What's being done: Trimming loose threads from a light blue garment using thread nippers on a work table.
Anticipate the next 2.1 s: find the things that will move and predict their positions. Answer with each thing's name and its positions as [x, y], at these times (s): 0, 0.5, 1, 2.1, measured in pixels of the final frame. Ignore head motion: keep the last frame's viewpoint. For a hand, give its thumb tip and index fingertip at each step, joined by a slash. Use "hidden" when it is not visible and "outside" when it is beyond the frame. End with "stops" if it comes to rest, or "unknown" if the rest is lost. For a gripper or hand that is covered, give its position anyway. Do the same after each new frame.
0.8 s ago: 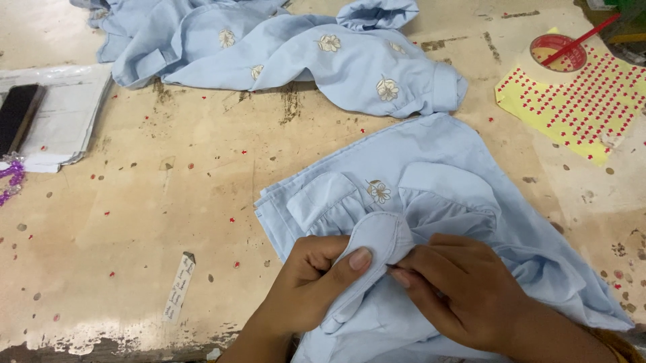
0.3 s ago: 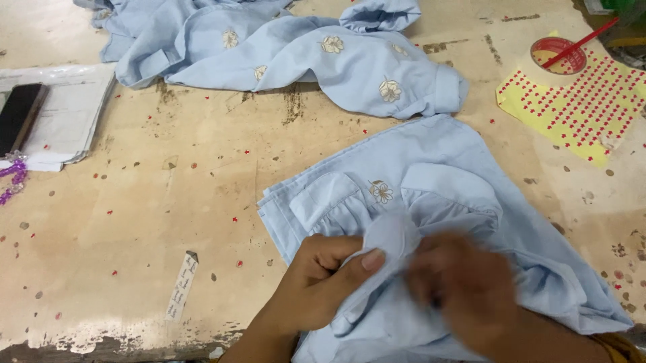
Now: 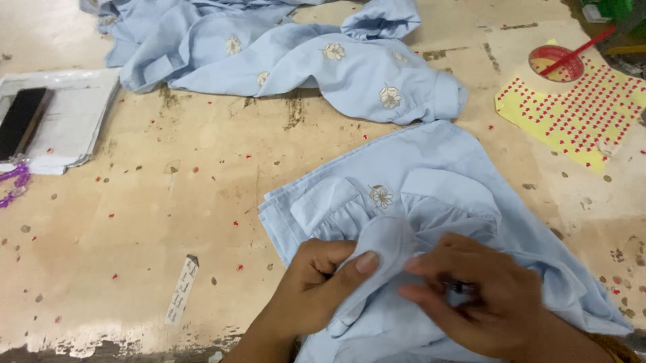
small dark thread nippers: [459, 288] hidden hidden [460, 257]
right hand: [403, 288]/[415, 262] [400, 264]/[407, 272] [493, 240]/[481, 263] [423, 252]/[408, 201]

